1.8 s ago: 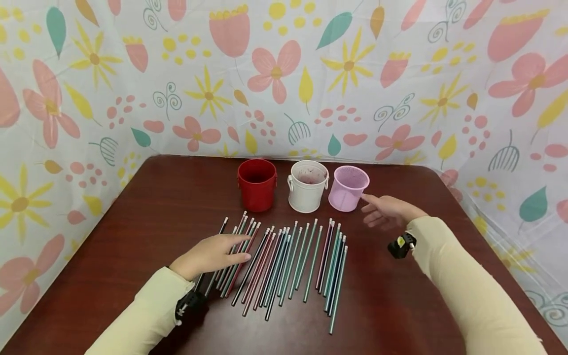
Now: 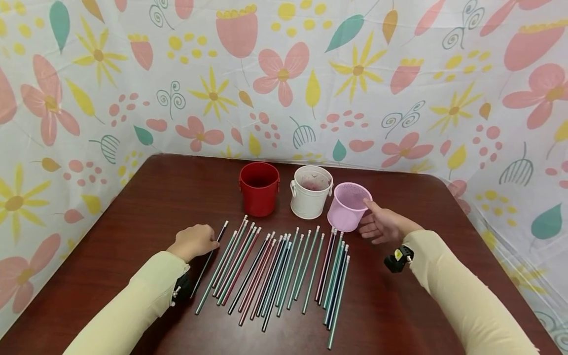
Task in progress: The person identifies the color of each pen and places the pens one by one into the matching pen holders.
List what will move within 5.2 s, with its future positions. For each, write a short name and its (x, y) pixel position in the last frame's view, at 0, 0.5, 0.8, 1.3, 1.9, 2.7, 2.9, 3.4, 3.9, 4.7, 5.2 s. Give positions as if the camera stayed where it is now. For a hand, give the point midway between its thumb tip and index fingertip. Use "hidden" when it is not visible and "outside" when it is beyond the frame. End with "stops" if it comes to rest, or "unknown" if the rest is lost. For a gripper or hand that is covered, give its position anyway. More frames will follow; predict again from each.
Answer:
dark blue pencil: (209, 259) (210, 261) (215, 241) (213, 202) (211, 176) (217, 163) (218, 160) (224, 161) (235, 173) (247, 182) (246, 181)
left hand: (224, 248) (221, 250) (225, 235) (221, 203) (218, 178) (225, 164) (226, 160) (232, 162) (243, 170) (249, 174) (242, 188)

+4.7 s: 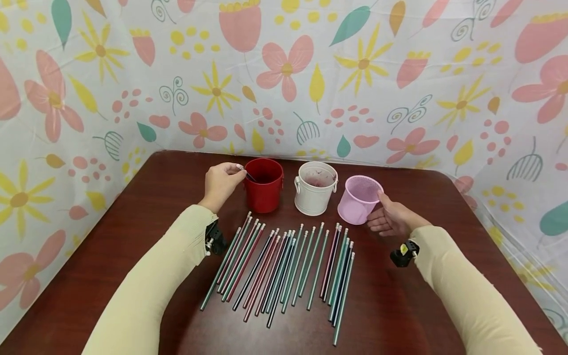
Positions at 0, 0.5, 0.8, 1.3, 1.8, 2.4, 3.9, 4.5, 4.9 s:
teal pencil: (221, 268) (221, 268) (221, 268) (221, 268) (222, 270) (220, 250) (263, 147) (299, 155) (307, 166)
left hand: (253, 171) (246, 185) (243, 215) (240, 238) (244, 242) (247, 227) (254, 138) (297, 145) (308, 155)

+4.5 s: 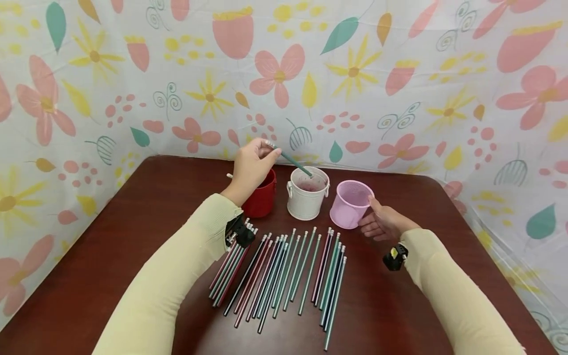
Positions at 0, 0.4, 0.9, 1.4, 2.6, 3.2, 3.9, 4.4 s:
teal pencil: (289, 160) (298, 171) (301, 179) (301, 181) (299, 186) stops
red pencil: (225, 259) (225, 259) (225, 259) (225, 259) (225, 259) (234, 255) (276, 197) (322, 172)
left hand: (287, 150) (299, 160) (307, 174) (306, 179) (252, 240) (250, 245) (285, 204) (327, 169)

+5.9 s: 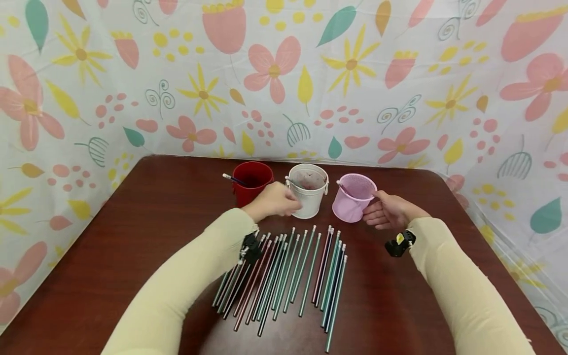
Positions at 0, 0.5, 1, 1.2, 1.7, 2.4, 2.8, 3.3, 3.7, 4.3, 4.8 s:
teal pencil: (226, 274) (226, 274) (230, 273) (227, 274) (237, 252) (276, 161) (298, 157) (303, 179) (304, 184) (294, 182) (294, 181)
left hand: (309, 208) (250, 234) (249, 241) (252, 241) (258, 217) (279, 148) (302, 147) (312, 172) (313, 184) (303, 188) (261, 232)

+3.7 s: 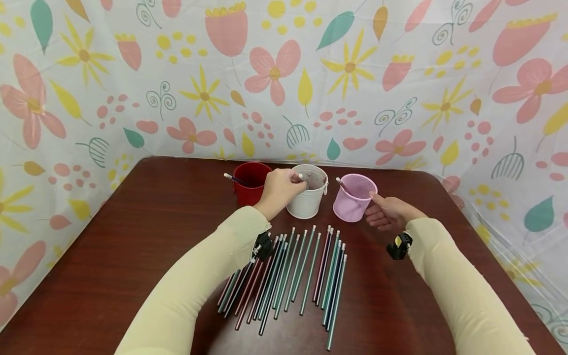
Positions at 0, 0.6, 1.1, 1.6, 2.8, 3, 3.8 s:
red pencil: (232, 276) (232, 276) (232, 276) (236, 268) (275, 212) (291, 193) (346, 176)
left hand: (313, 184) (303, 187) (262, 231) (260, 240) (286, 198) (297, 180) (348, 167)

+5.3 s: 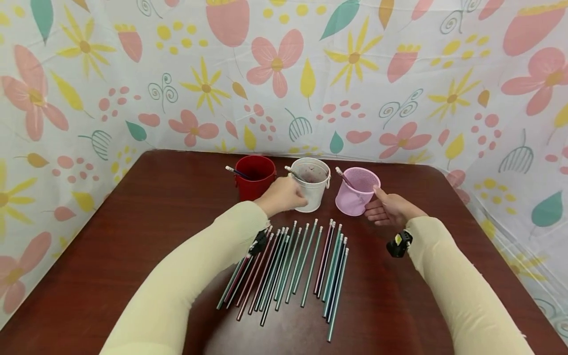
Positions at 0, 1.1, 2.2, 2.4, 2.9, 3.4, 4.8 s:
teal pencil: (233, 275) (237, 269) (256, 201) (263, 181) (272, 140) (305, 139) (299, 173)
left hand: (308, 204) (260, 240) (265, 182) (267, 165) (268, 131) (305, 123) (304, 174)

